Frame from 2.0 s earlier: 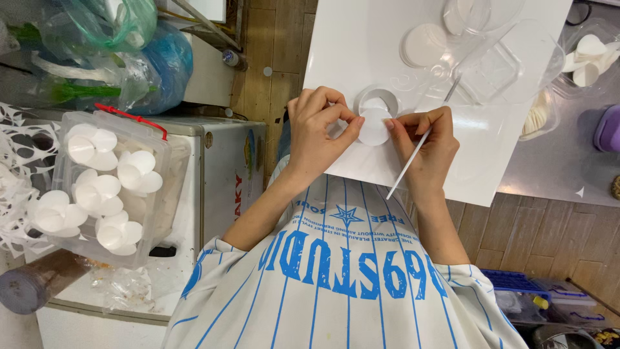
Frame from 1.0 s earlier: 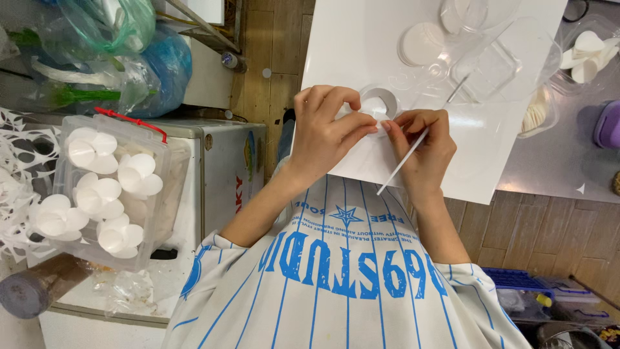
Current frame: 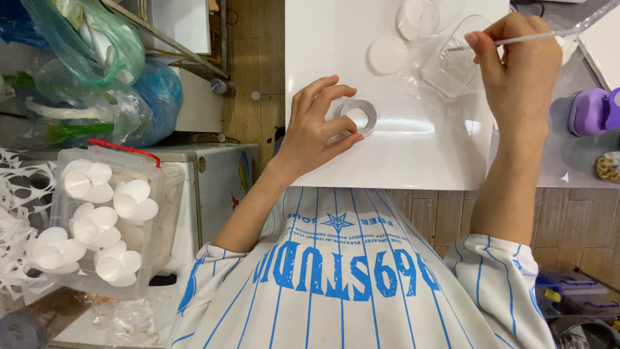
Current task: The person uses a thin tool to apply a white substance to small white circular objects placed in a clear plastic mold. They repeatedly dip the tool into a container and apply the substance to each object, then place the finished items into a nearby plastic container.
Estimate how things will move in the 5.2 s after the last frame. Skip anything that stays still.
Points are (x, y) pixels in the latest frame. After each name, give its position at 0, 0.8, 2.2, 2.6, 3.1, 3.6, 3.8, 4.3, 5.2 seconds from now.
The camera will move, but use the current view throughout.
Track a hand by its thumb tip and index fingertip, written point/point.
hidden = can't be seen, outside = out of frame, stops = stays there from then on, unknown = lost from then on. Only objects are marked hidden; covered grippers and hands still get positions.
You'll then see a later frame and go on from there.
thin white brush: (513, 40) (430, 173) (458, 153) (455, 154) (456, 144) (455, 151) (426, 155) (396, 127) (389, 130)
white layered cup-shaped flower: (356, 118) (355, 115) (351, 117) (351, 117) (348, 112) (344, 108) (342, 112) stops
white round petal: hidden hidden (380, 52) (387, 48) (404, 114) (409, 131) (373, 145) (343, 132) (339, 133)
left hand: (360, 138)/(348, 136) (361, 140)/(345, 133) (370, 103)/(354, 70) (390, 74)/(391, 30) (408, 148)/(419, 91) (347, 129)/(342, 126) (334, 129)/(329, 118) (333, 133)/(325, 136) (328, 132)/(322, 137)
right hand: (470, 39)/(488, 58) (399, 150)/(397, 147) (450, 137)/(440, 121) (443, 136)/(434, 123) (424, 127)/(448, 136) (424, 129)/(448, 139) (390, 137)/(418, 145) (361, 114)/(389, 117) (355, 115)/(382, 121)

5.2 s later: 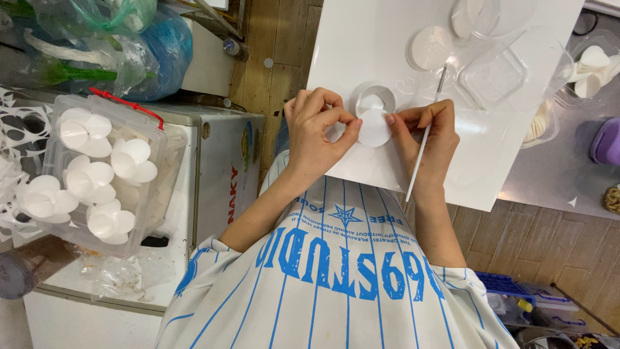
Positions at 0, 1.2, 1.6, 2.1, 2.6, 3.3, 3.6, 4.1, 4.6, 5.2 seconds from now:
thin white brush: (426, 133) (425, 132) (413, 132) (561, 122) (595, 78) (446, 185) (470, 180) (463, 172) (475, 158) (430, 130)
white layered cup-shaped flower: (373, 101) (375, 101) (379, 105) (387, 110) (393, 116) (394, 112) (397, 108) (404, 116) (404, 116) (379, 96)
white round petal: hidden hidden hidden hidden hidden (439, 43) (439, 43) (437, 43) (434, 108) (378, 123)
left hand: (359, 125)/(351, 128) (371, 127)/(365, 123) (379, 127)/(369, 122) (390, 132)/(379, 111) (381, 137)/(378, 129) (379, 132)/(376, 130) (370, 119)/(372, 118) (429, 72)/(431, 26) (423, 135)/(441, 80) (362, 120)/(359, 96)
right hand: (391, 111)/(421, 123) (389, 113)/(419, 124) (396, 132)/(402, 136) (556, 108)/(546, 76) (552, 69)/(560, 74) (422, 157)/(434, 168) (463, 154)/(475, 158) (456, 156)/(453, 142) (447, 147)/(456, 131) (395, 114)/(421, 125)

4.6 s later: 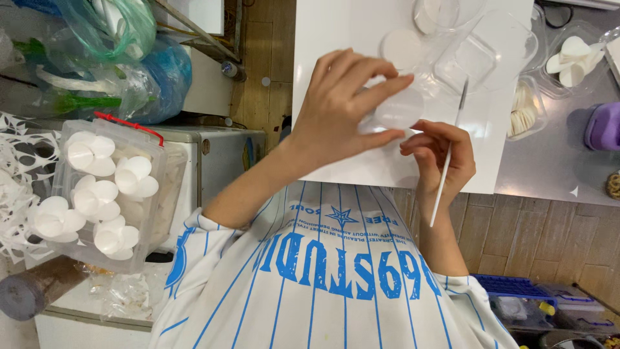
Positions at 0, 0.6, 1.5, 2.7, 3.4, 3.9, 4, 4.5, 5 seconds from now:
thin white brush: (449, 153) (405, 130) (402, 124) (438, 122) (482, 153) (419, 164) (416, 174) (435, 160) (463, 150)
white layered cup-shaped flower: (371, 116) (345, 99) (343, 97) (358, 105) (353, 100) (356, 98) (356, 97) (369, 103) (369, 103)
white round petal: (400, 108) (353, 126) (350, 126) hidden hidden hidden hidden hidden hidden
white round petal: hidden hidden hidden hidden (400, 49) (400, 49) (400, 49) (402, 51) (404, 83)
left hand: (396, 135)/(404, 81) (340, 125)/(333, 102) (337, 125)/(330, 105) (363, 118)/(358, 114) (355, 120)/(348, 114) (357, 120)/(349, 112) (356, 119)/(349, 111) (402, 80)/(402, 26) (401, 113)/(410, 55)
right hand: (420, 145)/(429, 129) (372, 117)/(396, 126) (366, 114)/(392, 123) (404, 129)/(417, 95) (463, 135)/(452, 116) (404, 149)/(399, 139) (399, 158)/(392, 148) (425, 144)/(426, 135) (455, 145)/(438, 146)

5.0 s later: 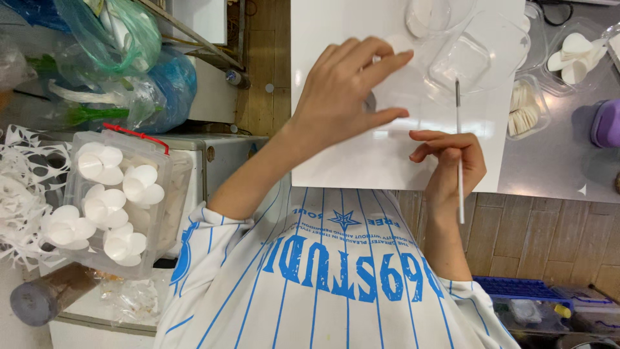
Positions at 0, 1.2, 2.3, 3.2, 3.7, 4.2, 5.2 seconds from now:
thin white brush: (459, 150) (412, 133) (403, 128) (401, 125) (395, 114) (503, 100) (424, 190)
white layered cup-shaped flower: (368, 103) (346, 103) (348, 101) (348, 102) (354, 103) (356, 104) (367, 118)
white round petal: (395, 87) (365, 129) (349, 129) (347, 131) (356, 127) hidden hidden
left hand: (395, 117)/(401, 60) (348, 134)/(332, 114) (338, 116)/(323, 107) (347, 121)/(337, 117) (358, 125)/(348, 120) (360, 128)/(353, 122) (361, 141)/(354, 135)
right hand: (451, 146)/(435, 147) (373, 134)/(402, 137) (368, 119)/(392, 133) (364, 120)/(390, 133) (374, 128)/(380, 134) (509, 110)/(493, 75) (409, 172)/(406, 169)

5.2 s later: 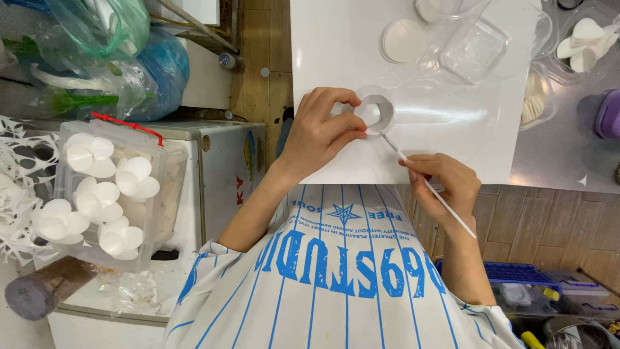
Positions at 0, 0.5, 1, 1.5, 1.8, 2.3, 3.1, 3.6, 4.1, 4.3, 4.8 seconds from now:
thin white brush: (428, 185) (470, 164) (458, 162) (469, 147) (438, 140) (429, 140) (410, 132) (416, 127) (406, 123) (474, 115) (530, 123)
white layered cup-shaped flower: (373, 111) (368, 119) (368, 119) (368, 119) (368, 119) (358, 107) (360, 105) (362, 104) (370, 109) (369, 111) (364, 105)
white round petal: (404, 41) (404, 41) (402, 40) (404, 74) (386, 142) (374, 146) (356, 132) (360, 130) (364, 132) hidden hidden
left hand: (365, 135)/(358, 129) (388, 85)/(383, 30) (402, 69)/(403, 14) (403, 100)/(407, 46) (386, 155)/(377, 115) (346, 129)/(337, 123) (345, 122)/(336, 126) (357, 134)/(354, 126) (360, 134)/(346, 126) (362, 137)/(356, 125) (363, 127)/(354, 121)
right hand: (414, 167)/(411, 164) (465, 151)/(468, 135) (457, 151)/(453, 136) (459, 147)/(445, 127) (405, 137)/(408, 129) (394, 139)/(402, 134) (374, 123)/(401, 134) (372, 125)/(397, 133) (379, 129)/(386, 139) (461, 137)/(455, 83) (541, 122)/(505, 82)

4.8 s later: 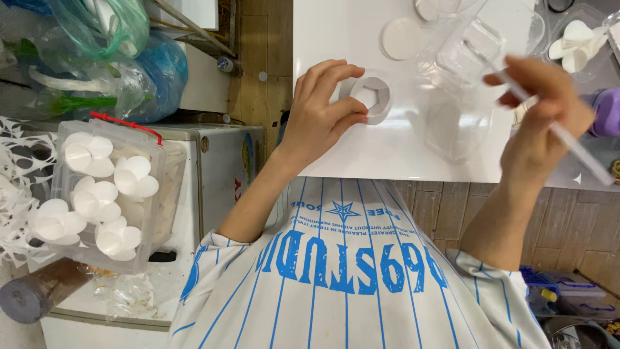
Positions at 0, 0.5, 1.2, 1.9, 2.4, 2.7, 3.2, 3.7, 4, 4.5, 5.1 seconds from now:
thin white brush: (536, 111) (429, 160) (457, 152) (470, 133) (432, 132) (418, 128) stops
white layered cup-shaped flower: (367, 98) (369, 91) (371, 103) (371, 100) (371, 98) (372, 98) (374, 97) (373, 96) (373, 96) (374, 98) (381, 104)
white round petal: (403, 38) (403, 38) (408, 37) (415, 108) (380, 131) (365, 123) (362, 121) (362, 120) (363, 120) (366, 123) (376, 126)
left hand: (367, 119)/(358, 113) (369, 115)/(361, 108) (405, 71)/(404, 8) (415, 140)/(423, 81) (354, 115)/(349, 107) (355, 114)/(345, 118) (355, 108)/(344, 115) (356, 108)/(343, 114) (356, 108)/(343, 114) (365, 126)/(362, 119) (374, 129)/(364, 120)
right hand: (547, 109)/(510, 71) (414, 141)/(408, 130) (451, 132)/(451, 123) (431, 125)/(448, 127) (400, 126)/(406, 123) (382, 117)/(406, 127) (380, 116)/(406, 129) (378, 116)/(406, 128) (378, 116)/(406, 128) (379, 119)/(408, 129) (389, 126)/(400, 130)

